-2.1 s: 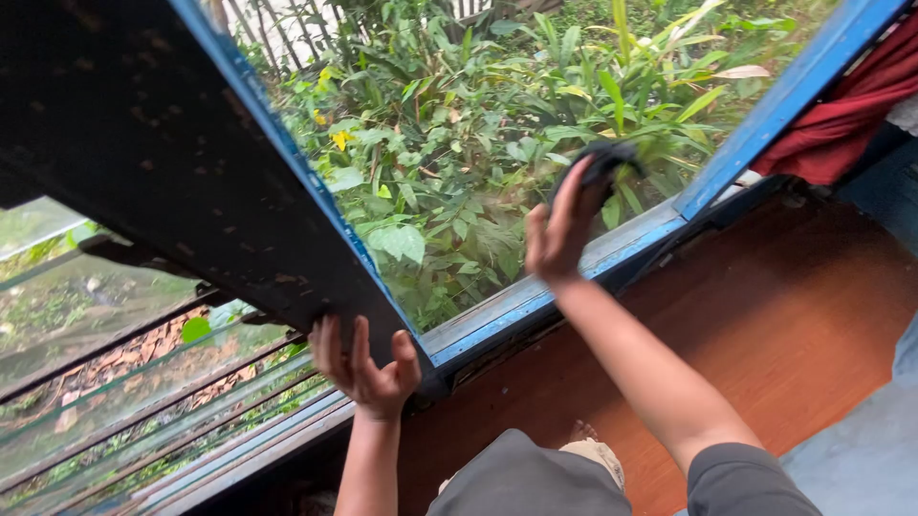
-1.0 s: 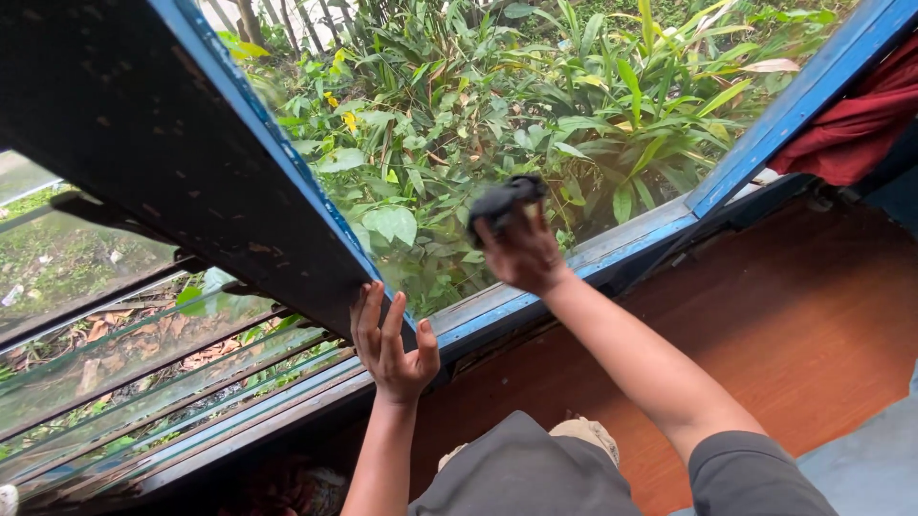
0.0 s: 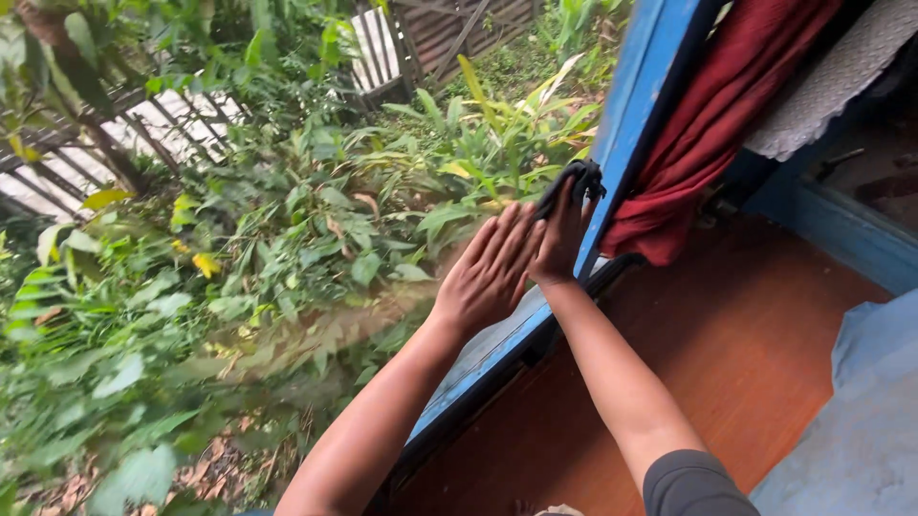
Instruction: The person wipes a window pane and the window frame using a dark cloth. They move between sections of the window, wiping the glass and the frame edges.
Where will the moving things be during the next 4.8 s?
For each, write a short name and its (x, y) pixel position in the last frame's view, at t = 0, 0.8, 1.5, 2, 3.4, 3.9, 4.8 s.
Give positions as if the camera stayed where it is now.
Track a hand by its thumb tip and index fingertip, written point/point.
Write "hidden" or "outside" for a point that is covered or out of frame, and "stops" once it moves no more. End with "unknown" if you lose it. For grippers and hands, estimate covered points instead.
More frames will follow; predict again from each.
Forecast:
dark cloth: (574, 183) (538, 275) (507, 321) (443, 371) (288, 512) (362, 397) (308, 403)
left hand: (530, 268)/(546, 224) (519, 230)/(541, 191) (539, 216)/(548, 186) (391, 438)/(390, 431) outside outside/(308, 506) (266, 506)/(289, 495)
right hand: (546, 218)/(569, 177) (552, 263)/(544, 264) (510, 318)/(504, 323) (447, 370)/(460, 353) (286, 497)/(311, 479) (366, 391)/(390, 358) (264, 471)/(252, 436)

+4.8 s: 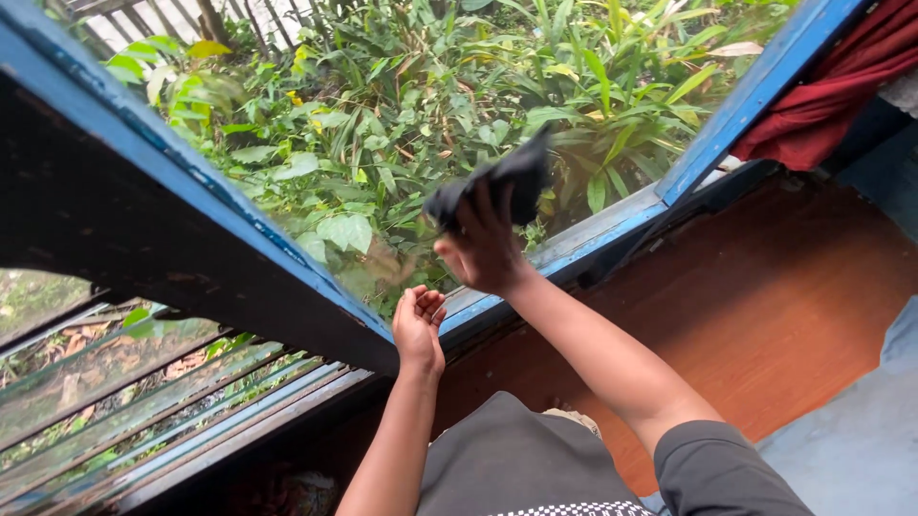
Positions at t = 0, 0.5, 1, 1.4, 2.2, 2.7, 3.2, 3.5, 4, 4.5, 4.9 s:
dark cloth: (495, 186) (665, 63) (757, 39) (695, 128) (604, 223) (499, 289) (398, 341) (383, 335) (385, 312) (415, 313) (428, 334)
left hand: (406, 292)/(423, 290) (461, 256)/(472, 254) (501, 250)/(509, 250) (555, 249)/(560, 255) (512, 283)/(520, 292) (446, 330)/(454, 333) (357, 390)/(371, 382) (365, 384)/(379, 374) (377, 353)/(396, 343) (405, 316)/(403, 318) (416, 334)/(420, 344)
right hand: (443, 238)/(442, 204) (549, 142)/(591, 76) (677, 60)/(727, 21) (643, 141)/(677, 112) (636, 202)/(628, 209) (535, 266)/(511, 263) (437, 297)/(415, 308) (432, 286)/(397, 287) (406, 279)/(398, 282) (435, 295)/(429, 303) (503, 298)/(496, 304)

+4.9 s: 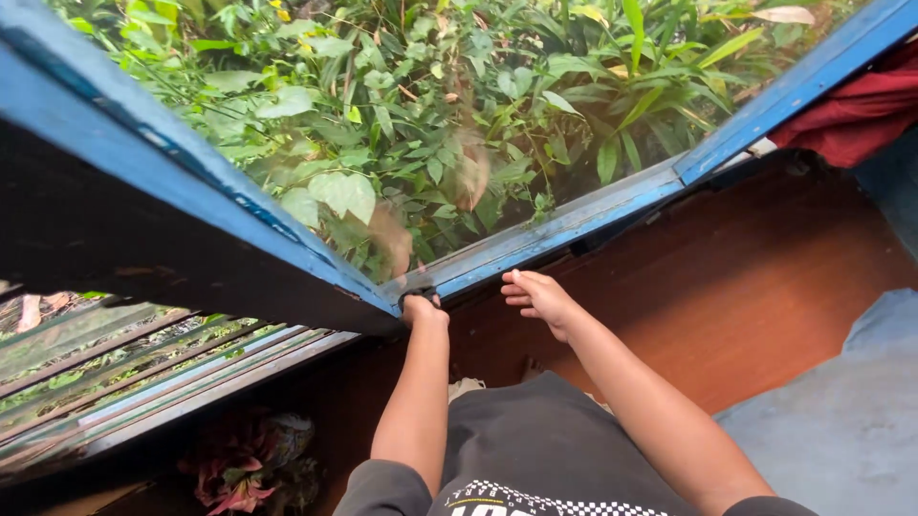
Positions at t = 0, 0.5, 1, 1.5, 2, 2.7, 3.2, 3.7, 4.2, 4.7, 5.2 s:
dark cloth: (422, 295) (488, 271) (537, 257) (605, 206) (662, 189) (817, 39) outside outside outside outside outside
left hand: (411, 295)/(413, 305) (484, 264)/(483, 268) (541, 250)/(532, 258) (599, 198)/(591, 208) (687, 215)/(657, 182) (690, 137)/(727, 102) (691, 143)/(716, 108) (698, 156)/(709, 123) (624, 150)/(635, 97) (430, 139)/(401, 57) (431, 146)/(411, 47)
right hand: (513, 273)/(503, 277) (584, 277)/(568, 278) (677, 278)/(652, 282) (707, 266)/(679, 270) (669, 184)/(659, 178) (758, 96)/(800, 45) (785, 61)/outside (818, 39)/outside (696, 47)/outside (477, 99)/outside outside

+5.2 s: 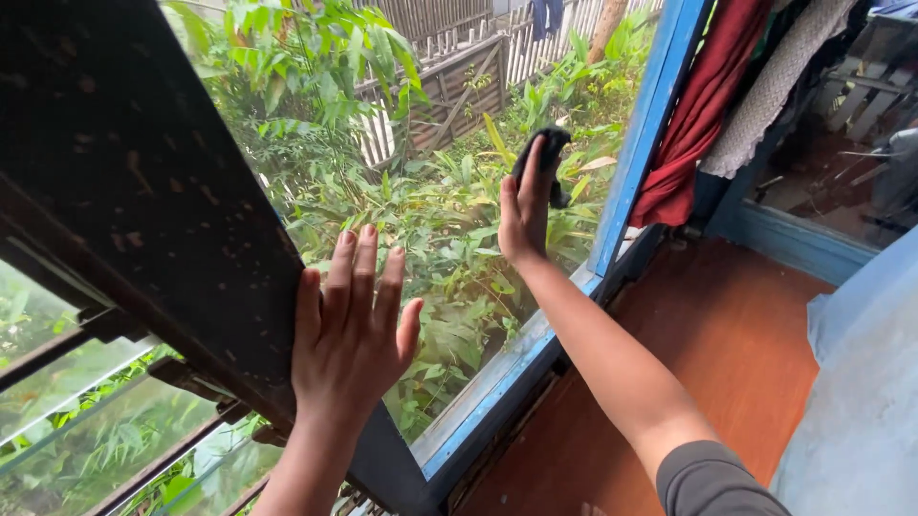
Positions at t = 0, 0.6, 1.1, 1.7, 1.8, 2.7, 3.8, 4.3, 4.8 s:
dark cloth: (544, 161) (497, 144) (515, 155) (550, 93) (528, 102) (639, 12) (596, 233) (649, 91) (611, 119)
left hand: (419, 297)/(396, 253) (420, 308)/(399, 262) (446, 305)/(418, 261) (488, 205)/(460, 146) (520, 176)/(498, 110) (599, 112)/(621, 56) (597, 144)/(616, 104) (594, 246)/(589, 239) (462, 353)/(460, 344)
right hand: (508, 184)/(536, 141) (453, 194)/(477, 135) (460, 196)/(478, 145) (497, 131)/(525, 74) (487, 140)/(510, 88) (612, 53)/(621, 8) (593, 223)/(607, 206) (615, 118)/(633, 84) (590, 139)/(601, 108)

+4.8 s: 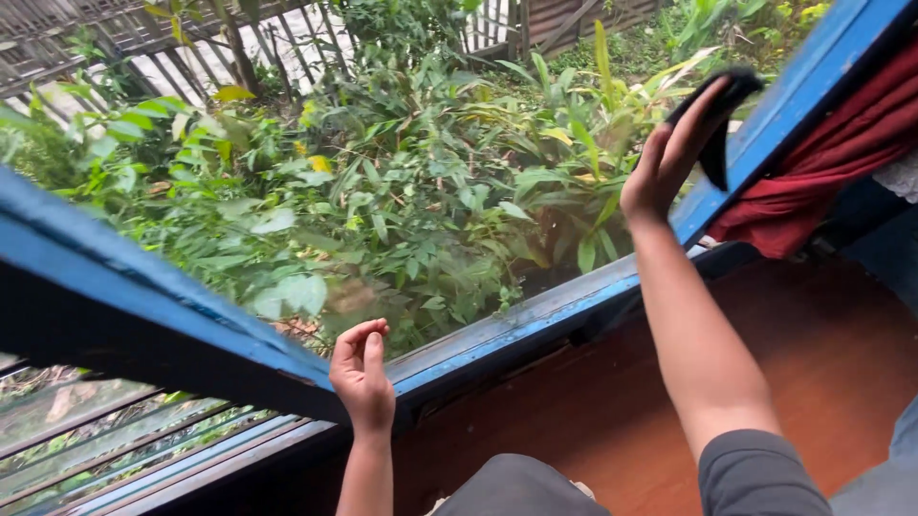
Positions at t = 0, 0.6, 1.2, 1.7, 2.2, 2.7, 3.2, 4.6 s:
dark cloth: (717, 115) (549, 212) (335, 282) (279, 225) (344, 181) (455, 231) (404, 315) (594, 263)
left hand: (375, 337)/(379, 327) (320, 359)/(328, 350) (214, 405)/(198, 378) (245, 406)/(235, 374) (253, 403)/(249, 374) (252, 407)/(253, 384) (311, 423)/(316, 414) (451, 328)/(470, 343)
right hand: (664, 136)/(715, 90) (500, 227)/(531, 189) (304, 316)/(294, 287) (291, 263)/(223, 219) (301, 216)/(329, 180) (416, 217)/(455, 183) (362, 329)/(397, 299) (637, 261)/(609, 252)

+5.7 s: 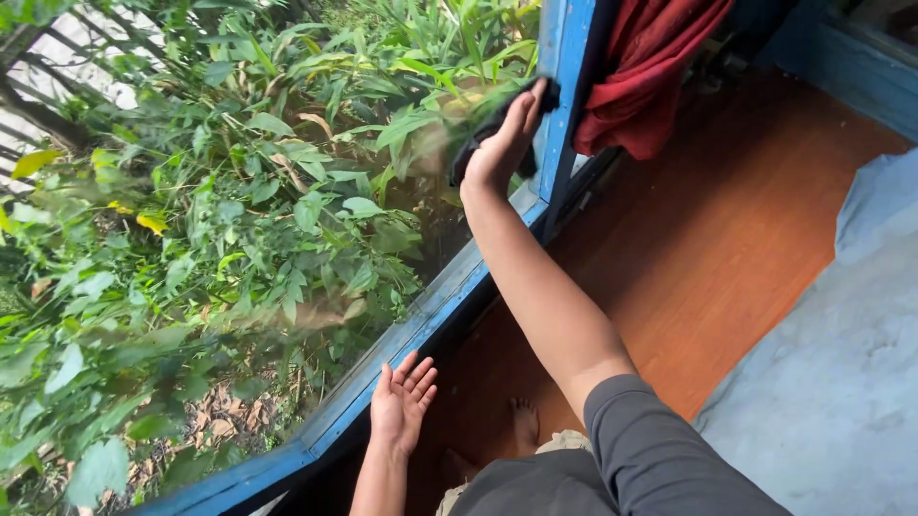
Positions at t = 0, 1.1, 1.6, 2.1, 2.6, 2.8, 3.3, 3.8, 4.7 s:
dark cloth: (502, 132) (488, 117) (302, 283) (128, 449) (66, 448) outside outside (164, 471) outside
left hand: (384, 365)/(415, 353) (329, 418)/(363, 390) (273, 460)/(304, 431) (279, 473)/(313, 450) (247, 506)/(279, 484) (245, 510)/(278, 490) outside/(259, 511) outside/(249, 505) outside
right hand: (530, 103)/(544, 83) (441, 129)/(486, 68) (250, 345)/(301, 256) outside/(86, 464) (51, 490)/(15, 433) outside outside (163, 499)/(120, 489) (297, 483)/(283, 463)

